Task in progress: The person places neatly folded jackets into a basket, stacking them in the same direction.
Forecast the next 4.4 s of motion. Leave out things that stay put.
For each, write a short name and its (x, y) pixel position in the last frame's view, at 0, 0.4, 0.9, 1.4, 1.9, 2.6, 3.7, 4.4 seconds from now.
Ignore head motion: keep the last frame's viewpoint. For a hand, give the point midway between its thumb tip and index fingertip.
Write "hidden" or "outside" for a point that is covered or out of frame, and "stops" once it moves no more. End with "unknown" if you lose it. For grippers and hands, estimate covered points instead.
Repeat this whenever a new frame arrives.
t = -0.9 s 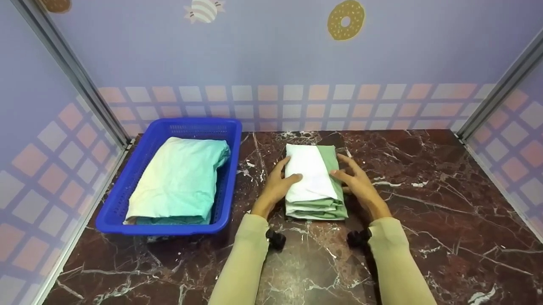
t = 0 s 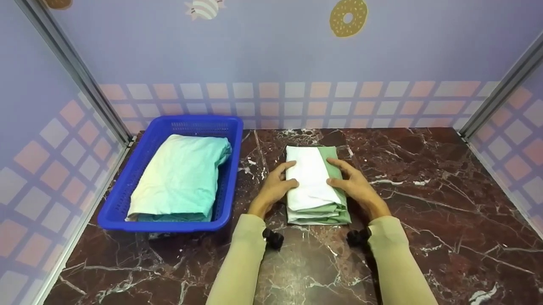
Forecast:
folded white and green jacket: (316, 185) (315, 182) (314, 173) (312, 167) (304, 164) (291, 167) (222, 155) (184, 155)
left hand: (294, 169) (293, 167) (291, 158) (288, 152) (280, 147) (266, 149) (196, 135) (158, 135)
right hand: (324, 166) (325, 163) (326, 155) (324, 149) (320, 146) (309, 150) (243, 136) (209, 142)

